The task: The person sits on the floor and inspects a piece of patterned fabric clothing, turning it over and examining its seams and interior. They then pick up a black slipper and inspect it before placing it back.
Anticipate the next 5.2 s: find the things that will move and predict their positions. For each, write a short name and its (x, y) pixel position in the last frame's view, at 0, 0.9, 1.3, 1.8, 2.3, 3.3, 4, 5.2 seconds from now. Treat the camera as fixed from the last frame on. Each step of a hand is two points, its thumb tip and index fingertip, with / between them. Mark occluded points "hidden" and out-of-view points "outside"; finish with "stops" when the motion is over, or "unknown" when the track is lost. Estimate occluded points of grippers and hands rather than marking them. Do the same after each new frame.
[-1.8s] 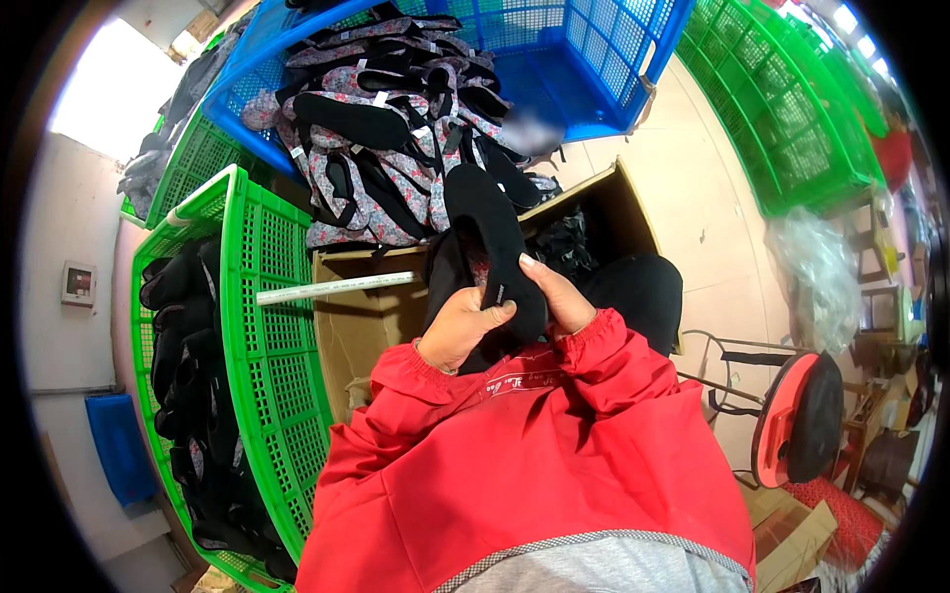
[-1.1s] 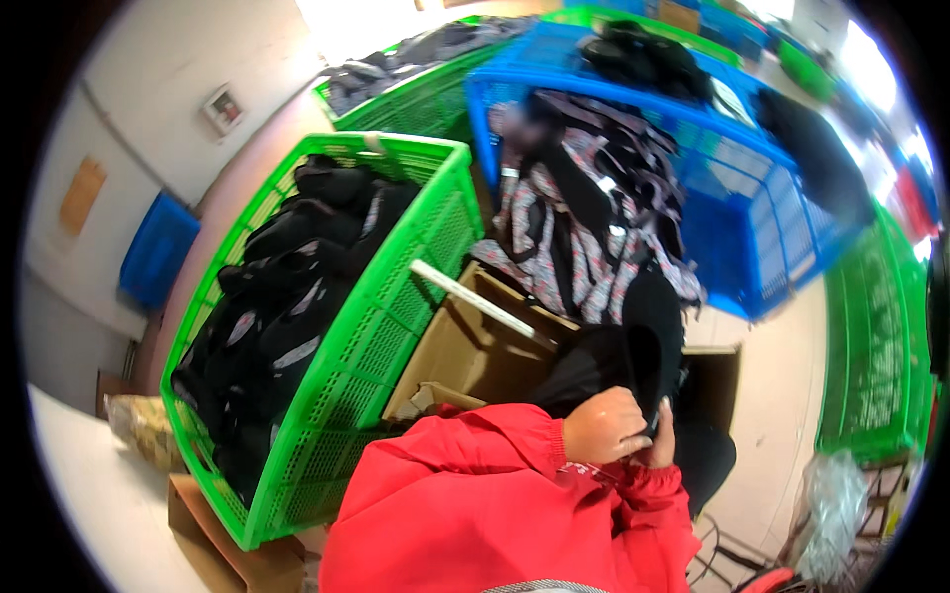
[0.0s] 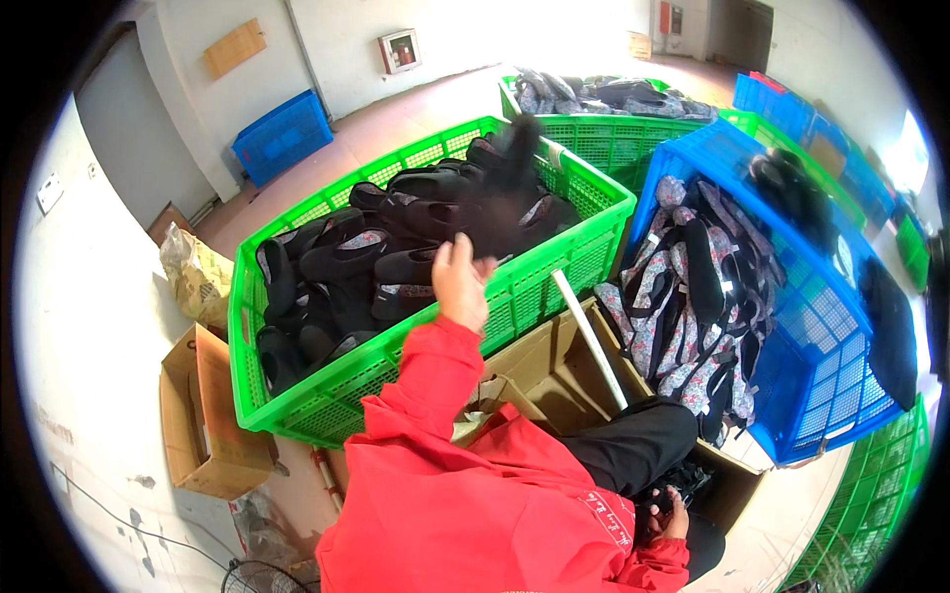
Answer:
floral-lined black slipper: hidden (705, 381) (705, 381) (704, 379) (639, 455) (629, 459) (635, 465) (623, 463)
small thread snips: (661, 508) (650, 507) (645, 502) (653, 498) (692, 492) (672, 488) (671, 487) (666, 481)
left hand: (465, 235)/(471, 238) (609, 326)/(599, 305) (674, 393)/(667, 382) (683, 382)/(685, 380) (586, 438)/(597, 436) (576, 447)/(589, 441) (647, 461)/(663, 448) (683, 461)/(677, 463)
right hand: (675, 496)/(671, 491) (650, 505)/(653, 500) (649, 501)/(648, 493) (662, 497)/(659, 491) (689, 494)/(700, 482) (669, 476)/(671, 473) (667, 479)/(661, 478) (656, 471)/(661, 465)

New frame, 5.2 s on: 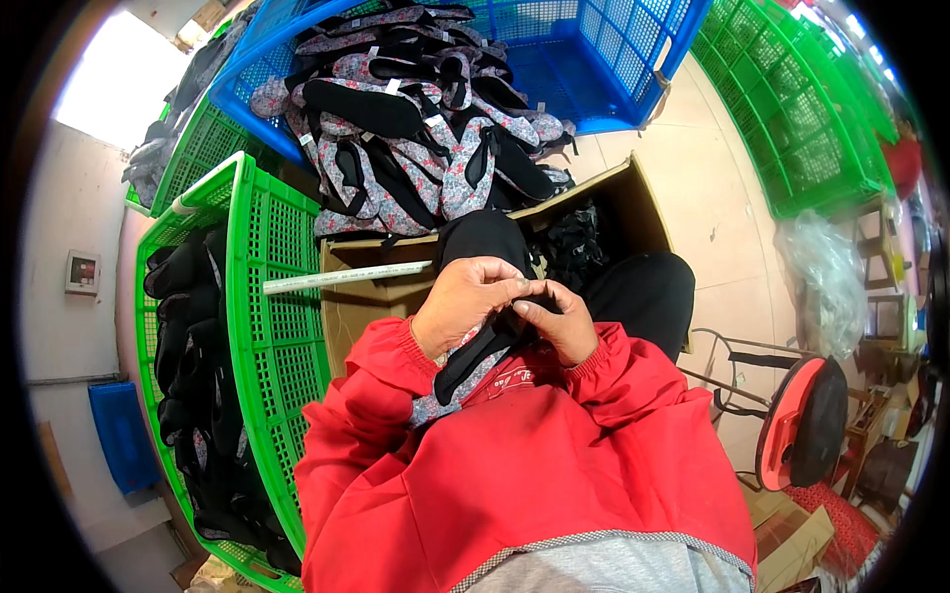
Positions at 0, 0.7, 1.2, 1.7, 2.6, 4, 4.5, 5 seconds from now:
small thread snips: (540, 301) (556, 291) (562, 282) (561, 282) (560, 284) (560, 285) (570, 275) (507, 329)
left hand: (523, 281)/(523, 286) (493, 323)/(500, 289) (474, 323)/(485, 302) (479, 328)/(497, 311) (469, 312)/(467, 307) stops
right hand: (519, 308)/(517, 296) (531, 290)/(528, 290) (535, 281)/(535, 281) (534, 283)/(535, 284) (532, 285)/(534, 287) (535, 286)/(534, 285) (598, 270)/(572, 259) (506, 345)/(499, 321)

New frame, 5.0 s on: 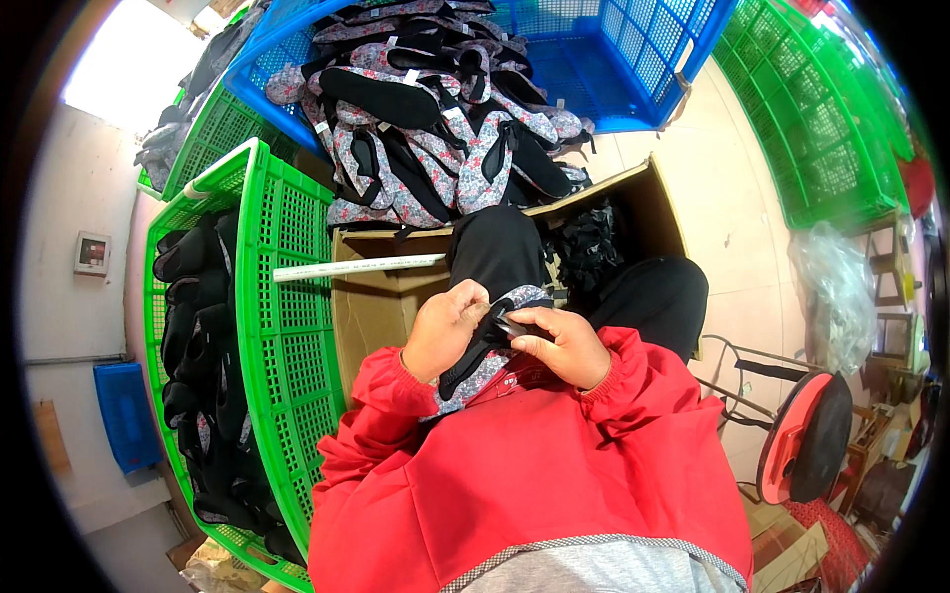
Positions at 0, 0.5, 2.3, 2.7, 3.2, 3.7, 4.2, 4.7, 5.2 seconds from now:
floral-lined black slipper: (482, 356) (481, 356) (487, 348) (496, 348) (509, 333) (513, 333) (514, 327) stops
small thread snips: (520, 328) (514, 319) (567, 302) (558, 306) (546, 319) (547, 318) (540, 320) (533, 318) (527, 319)
left hand: (485, 307)/(482, 310) (485, 305)/(482, 309) (526, 269)/(536, 254) (512, 307)/(513, 298) (495, 314)/(494, 311) (506, 309)/(505, 307) (510, 321)/(507, 314) (505, 319)/(504, 308) (511, 323)/(509, 313)
right hand: (518, 343)/(512, 319) (509, 329)/(510, 311) (573, 316)/(569, 290) (565, 321)/(558, 295) (556, 330)/(542, 306) (560, 326)/(543, 304) (555, 328)/(547, 322) (544, 323)/(542, 319) (539, 326)/(539, 322)

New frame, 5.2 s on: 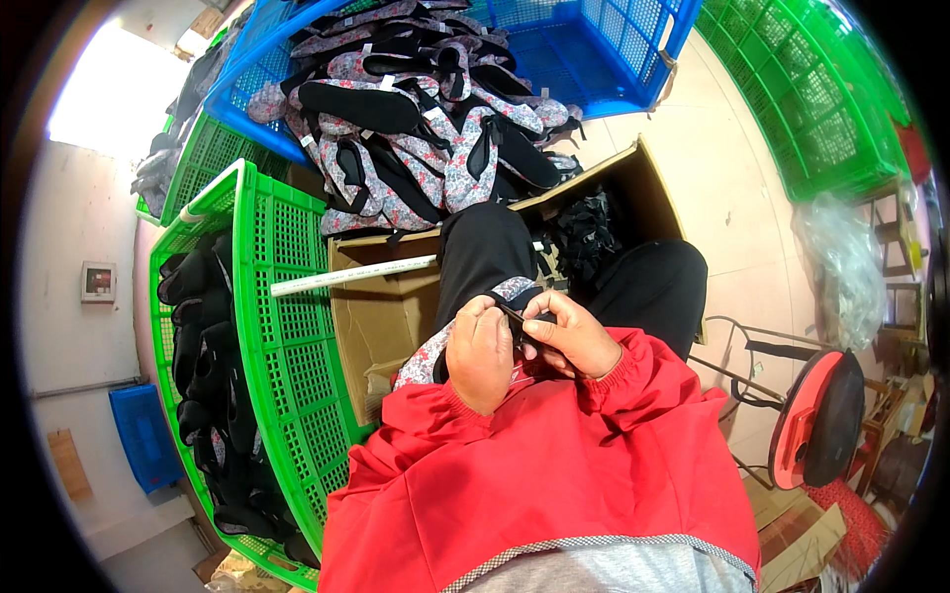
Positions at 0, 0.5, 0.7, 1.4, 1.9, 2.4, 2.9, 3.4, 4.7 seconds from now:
floral-lined black slipper: (502, 323) (503, 322) (503, 322) (503, 318) (503, 318) (494, 347) (488, 341) stops
small thread snips: (517, 316) (515, 314) (514, 313) (511, 312) (511, 312) (549, 299) (572, 296) (572, 297) (559, 320)
left hand: (501, 321)/(497, 312) (501, 319)/(498, 309) (499, 318)/(497, 309) (499, 316)/(496, 309) (500, 318)/(497, 310) (509, 268)/(507, 263) (538, 226)/(532, 223) (513, 286)/(515, 286) (535, 285)/(531, 283)
right hand: (529, 323)/(529, 318) (526, 324)/(528, 318) (524, 324)/(526, 316) (518, 323)/(520, 313) (520, 323)/(521, 312) (551, 313)/(550, 288) (553, 308)/(549, 291) (549, 307)/(550, 302) (571, 317)/(553, 315)

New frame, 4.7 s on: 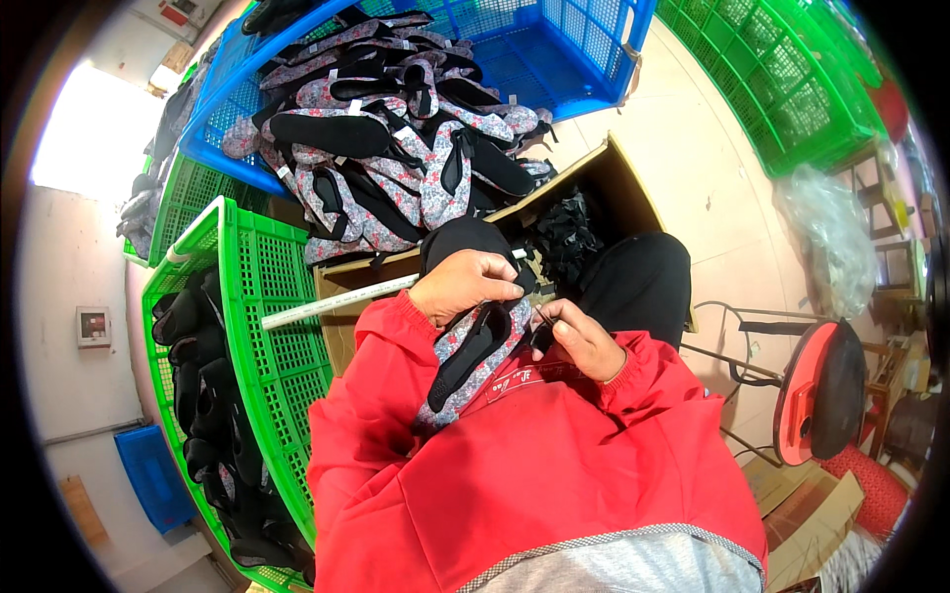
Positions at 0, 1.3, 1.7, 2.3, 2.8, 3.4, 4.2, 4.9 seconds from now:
floral-lined black slipper: (475, 357) (481, 355) (481, 355) (482, 355) (483, 354) (479, 349) (495, 343) (500, 340)
small thread snips: (543, 326) (526, 309) (525, 308) (525, 308) (525, 307) (536, 311) (522, 326) (519, 326)
left hand: (516, 295)/(512, 293) (538, 280)/(533, 281) (537, 280)/(532, 281) (538, 280)/(533, 282) (539, 278)/(535, 282) (494, 278)/(512, 264) (491, 316)/(495, 302) (496, 317)/(496, 304)
right hand: (554, 322)/(537, 322) (532, 310)/(530, 316) (531, 311)/(528, 317) (531, 308)/(530, 316) (533, 308)/(532, 316) (544, 311)/(537, 317) (529, 337)/(526, 331) (523, 337)/(524, 328)

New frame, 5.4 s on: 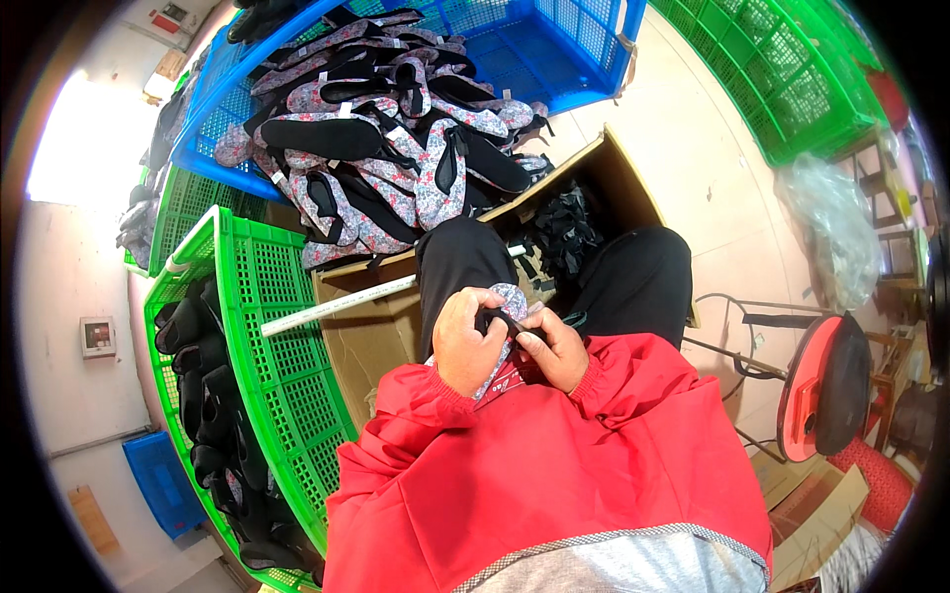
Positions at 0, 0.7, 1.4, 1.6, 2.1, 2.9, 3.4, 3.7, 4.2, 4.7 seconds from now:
floral-lined black slipper: (499, 341) (497, 335) (502, 325) (503, 326) (492, 336) (496, 321) (491, 346) (480, 366) (490, 362) (544, 337)
small thread snips: (517, 325) (568, 280) (560, 281) (534, 295) (533, 322) (518, 230) (522, 264) (510, 291) (497, 279) hidden
left hand: (494, 319)/(493, 306) (496, 317)/(481, 297) (494, 318)/(480, 287) (498, 318)/(483, 287) (488, 319)/(483, 293) (466, 269)/(466, 235) (467, 298)/(477, 263) (466, 319)/(464, 316) (456, 326)/(496, 316) (526, 342)/(539, 298)
right hand: (523, 333)/(523, 328) (548, 300)/(554, 284) (559, 305)/(542, 269) (545, 314)/(522, 285) (511, 334)/(518, 294) (514, 251)/(507, 217) (517, 278)/(498, 260) (512, 314)/(491, 307) (486, 308)/(483, 300) (493, 313)/(483, 306)

